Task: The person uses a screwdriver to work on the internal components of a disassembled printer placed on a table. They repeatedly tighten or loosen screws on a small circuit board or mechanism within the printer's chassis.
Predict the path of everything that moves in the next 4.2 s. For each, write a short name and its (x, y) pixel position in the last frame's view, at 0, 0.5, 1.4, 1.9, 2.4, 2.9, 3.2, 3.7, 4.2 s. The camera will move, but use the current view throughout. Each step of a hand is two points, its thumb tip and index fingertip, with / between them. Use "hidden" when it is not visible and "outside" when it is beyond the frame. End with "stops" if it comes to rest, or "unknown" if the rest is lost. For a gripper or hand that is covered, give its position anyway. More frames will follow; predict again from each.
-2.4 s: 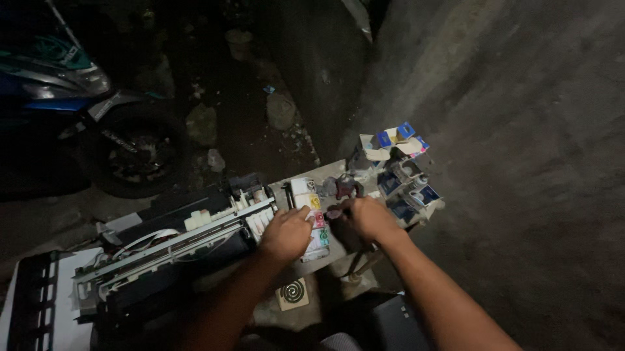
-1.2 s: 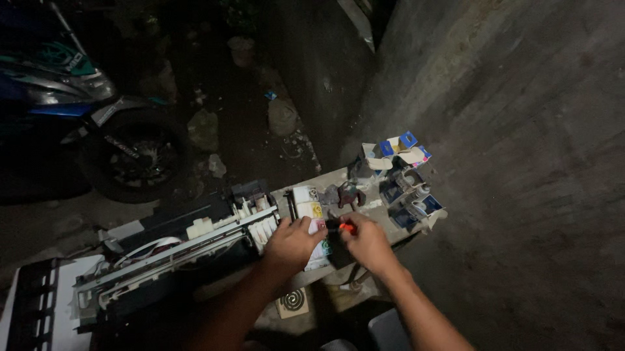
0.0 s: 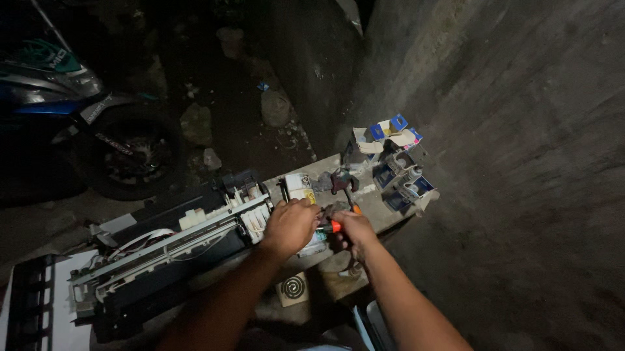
red-orange handled screwdriver: (334, 227) (333, 226) (351, 220) (362, 229) (343, 219) (330, 221) (324, 220) (327, 220) (320, 219)
left hand: (313, 227)/(313, 218) (317, 220)/(317, 214) (308, 213)/(315, 207) (329, 216)/(327, 213) (313, 218)/(309, 215) (301, 224)/(305, 217) (304, 224)/(306, 222) stops
right hand: (334, 215)/(331, 216) (332, 214)/(329, 213) (353, 206)/(351, 210) (365, 220)/(362, 225) (337, 222)/(340, 211) (327, 224)/(329, 213) (321, 225)/(323, 214) (324, 224)/(326, 212) (320, 225)/(316, 215)

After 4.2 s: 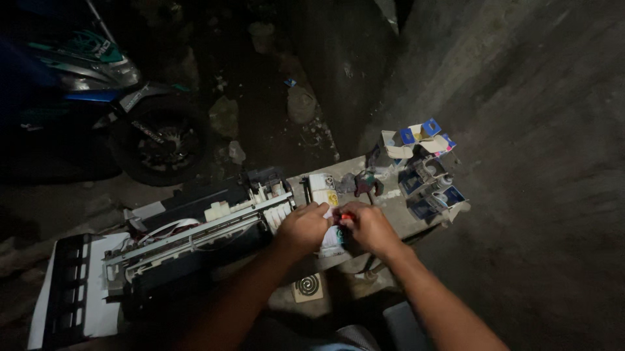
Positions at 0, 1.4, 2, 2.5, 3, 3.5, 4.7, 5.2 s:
red-orange handled screwdriver: (344, 216) (353, 215) (354, 215) (342, 223) (346, 222) (349, 220) (372, 211) (371, 217)
right hand: (344, 222)/(340, 212) (344, 222)/(343, 216) (346, 219)/(347, 211) (347, 233)/(337, 217) (345, 229)/(341, 215) (346, 224)/(349, 211) (359, 206)/(360, 207) (370, 207)/(369, 207)

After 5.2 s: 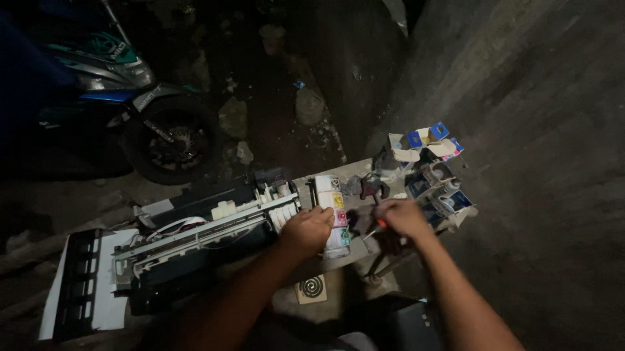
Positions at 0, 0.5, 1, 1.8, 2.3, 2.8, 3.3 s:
red-orange handled screwdriver: (380, 224) (361, 226) (370, 222) (373, 221) hidden hidden hidden
left hand: (330, 224)/(329, 217) (329, 228)/(328, 226) (331, 228)/(326, 230) stops
right hand: (379, 214)/(379, 214) (356, 216)/(355, 219) (366, 211)/(366, 214) (375, 210)/(380, 206) (365, 209)/(369, 204) (352, 221)/(350, 219) (350, 219)/(351, 212)

